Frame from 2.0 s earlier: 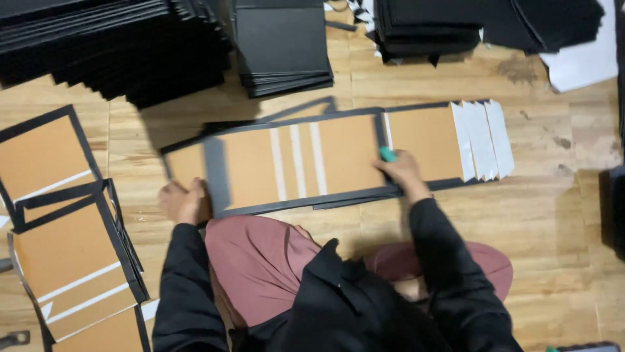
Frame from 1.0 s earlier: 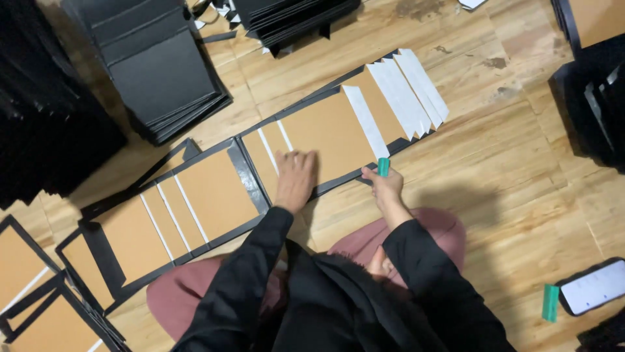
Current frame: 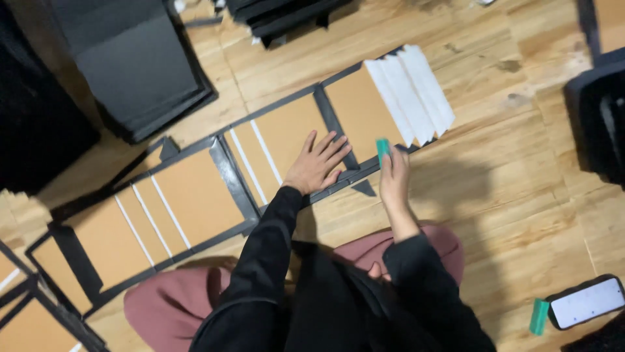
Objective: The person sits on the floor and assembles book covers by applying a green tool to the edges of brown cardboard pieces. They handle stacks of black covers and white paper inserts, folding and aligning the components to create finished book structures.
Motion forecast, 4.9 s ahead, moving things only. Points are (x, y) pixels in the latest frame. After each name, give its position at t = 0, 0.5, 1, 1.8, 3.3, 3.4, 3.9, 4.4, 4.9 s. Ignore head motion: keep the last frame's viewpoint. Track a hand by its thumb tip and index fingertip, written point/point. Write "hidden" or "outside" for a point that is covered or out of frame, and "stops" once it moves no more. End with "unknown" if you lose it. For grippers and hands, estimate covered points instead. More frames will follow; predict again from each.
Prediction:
green plastic tool: (383, 151) (319, 95) (350, 174) (363, 168) (399, 176) (403, 176) (395, 122) (343, 82) (365, 124)
black-edged brown cardboard cover: (283, 150) (271, 150) (271, 153) (271, 158) stops
black-edged brown cardboard cover: (363, 110) (363, 110) (363, 110) (363, 110) (337, 110) (337, 113) (332, 114) (324, 108) (327, 111)
left hand: (341, 172)/(352, 148) (333, 165)/(339, 147) (324, 159)/(331, 140) (339, 166)/(359, 145) (375, 150)/(382, 134) (368, 160)/(382, 135) (362, 161)/(373, 140) (358, 156)/(362, 142) (353, 154)/(357, 141)
right hand: (386, 156)/(387, 143) (324, 101)/(329, 95) (360, 181)/(358, 174) (373, 178)/(372, 168) (399, 161)/(398, 163) (415, 163)/(406, 163) (388, 129)/(397, 115) (348, 97)/(350, 84) (369, 130)/(373, 120)

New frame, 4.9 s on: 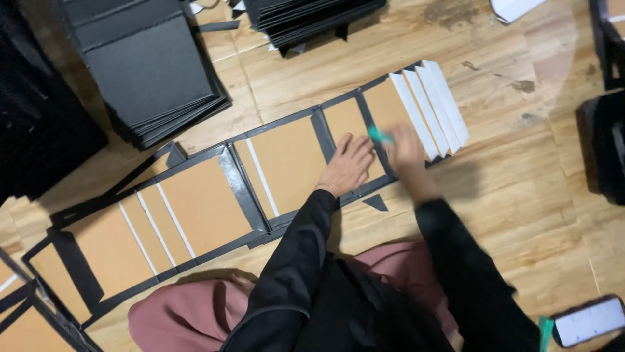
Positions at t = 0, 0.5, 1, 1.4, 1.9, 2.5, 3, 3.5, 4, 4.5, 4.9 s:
green plastic tool: (379, 135) (422, 159) (430, 151) (429, 153) (400, 170) (436, 159) (393, 164) (377, 174) (383, 135) (365, 137) (382, 178)
black-edged brown cardboard cover: (345, 122) (346, 123) (345, 122) (347, 124) (345, 123) (340, 128) (309, 145) stops
black-edged brown cardboard cover: (393, 110) (393, 110) (393, 110) (395, 119) (394, 121) (378, 125) (341, 144) (332, 131) stops
left hand: (368, 167)/(372, 153) (371, 166)/(390, 146) (374, 160)/(388, 147) (374, 159)/(389, 150) (376, 159)/(386, 149) (362, 170)/(370, 158) (336, 185)/(342, 169) (354, 171)/(376, 150) (354, 168)/(369, 150) (355, 163)/(363, 151) (356, 166)/(361, 158)
right hand: (382, 141)/(387, 132) (430, 167)/(426, 155) (423, 157)/(435, 149) (419, 162)/(429, 149) (403, 175)/(409, 165) (430, 160)/(437, 152) (387, 169)/(396, 165) (369, 179)/(376, 170) (380, 138)/(384, 124) (364, 142)/(367, 132) (382, 187)/(385, 177)

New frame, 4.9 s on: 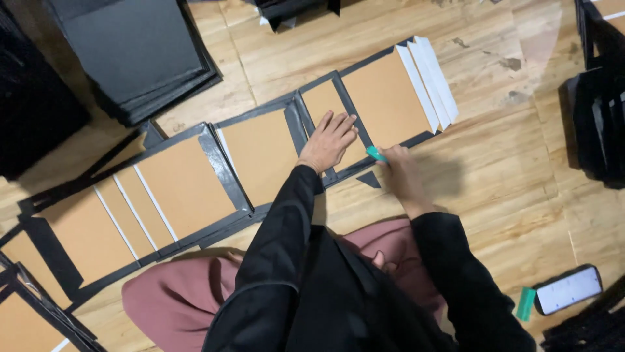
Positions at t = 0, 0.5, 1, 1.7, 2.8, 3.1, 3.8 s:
green plastic tool: (375, 154) (372, 166) (409, 142) (421, 143) (366, 62) (391, 120) (453, 132)
black-edged brown cardboard cover: (302, 122) (302, 122) (298, 123) (288, 139) stops
black-edged brown cardboard cover: (324, 105) (321, 105) (302, 122) (295, 135) stops
black-edged brown cardboard cover: (386, 98) (386, 98) (339, 114) (337, 110) (331, 108) (333, 113) (321, 109)
left hand: (349, 140)/(354, 132) (358, 136)/(364, 126) (314, 159)/(326, 142) (394, 125)/(405, 122) (377, 139)/(384, 127) (375, 135)/(386, 126) (365, 141)/(374, 128)
right hand: (375, 162)/(378, 153) (376, 166)/(377, 155) (397, 143)/(411, 140) (404, 142)/(415, 146) (366, 75)/(369, 63) (390, 123)/(393, 116) (447, 129)/(443, 129)

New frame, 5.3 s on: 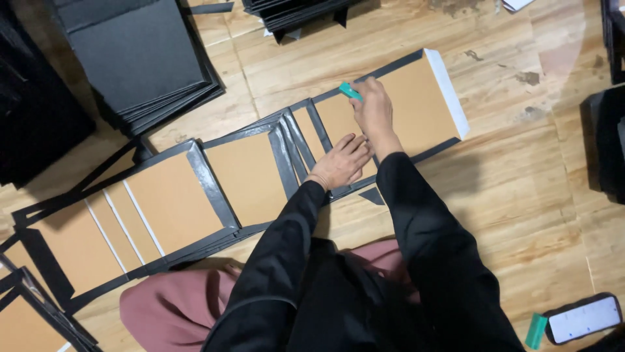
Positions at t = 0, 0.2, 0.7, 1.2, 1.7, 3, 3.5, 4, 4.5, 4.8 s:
green plastic tool: (350, 92) (366, 119) (383, 181) (468, 127) (471, 122) (421, 162) (387, 88) (378, 92) (396, 171) (399, 196)
black-edged brown cardboard cover: (296, 150) (296, 150) (296, 150) (296, 150) (274, 150) (252, 179) stops
black-edged brown cardboard cover: (311, 132) (311, 132) (311, 132) (302, 124) (283, 131) (263, 174) stops
black-edged brown cardboard cover: (339, 119) (338, 115) (338, 118) (321, 124) (301, 134) (276, 169) stops
black-edged brown cardboard cover: (415, 108) (415, 108) (415, 108) (390, 119) (366, 135) (315, 151) (308, 147) (310, 147) (308, 159) (307, 167)
left hand: (363, 164)/(373, 149) (361, 163)/(372, 149) (363, 165)/(378, 146) (344, 172)/(350, 156) (318, 181)/(324, 167) (378, 161)/(398, 140) (379, 155)/(389, 144) (381, 155)/(387, 147) stops
right hand: (353, 102)/(354, 86) (367, 127)/(369, 115) (390, 178)/(387, 171) (442, 129)/(469, 124) (444, 132)/(460, 122) (423, 167)/(418, 154) (389, 101)/(392, 88) (380, 105)/(382, 93) (397, 177)/(401, 168) (400, 196)/(401, 185)

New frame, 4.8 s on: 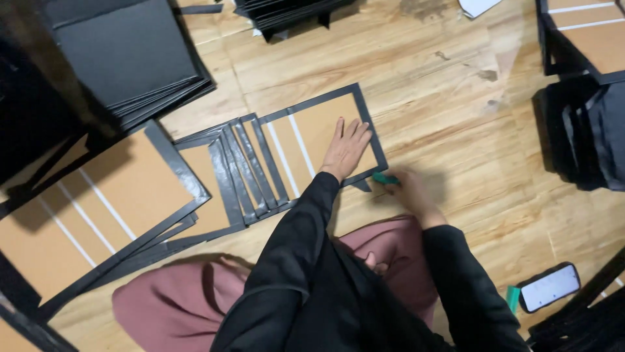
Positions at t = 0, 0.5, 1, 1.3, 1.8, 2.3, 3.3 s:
green plastic tool: (385, 179) (410, 89) (395, 134) (480, 134) (552, 195) (502, 192) (409, 188)
black-edged brown cardboard cover: (254, 168) (254, 168) (254, 168) (254, 168) (254, 168) (254, 168) (242, 151)
black-edged brown cardboard cover: (267, 162) (267, 162) (267, 162) (267, 162) (267, 162) (267, 162) (246, 135)
black-edged brown cardboard cover: (303, 149) (307, 148) (308, 149) (351, 138) (418, 161) (590, 82) hidden
left hand: (362, 146)/(368, 136) (345, 170)/(346, 142) (364, 171)/(368, 140) (332, 195)/(335, 168) (360, 196)/(374, 204) (452, 36)/(438, 22) (110, 222)/(81, 210)
right hand: (385, 183)/(385, 173) (408, 92)/(412, 81) (382, 137)/(392, 134) (458, 136)/(468, 135) (515, 194)/(525, 191) outside (242, 168)/(242, 146)

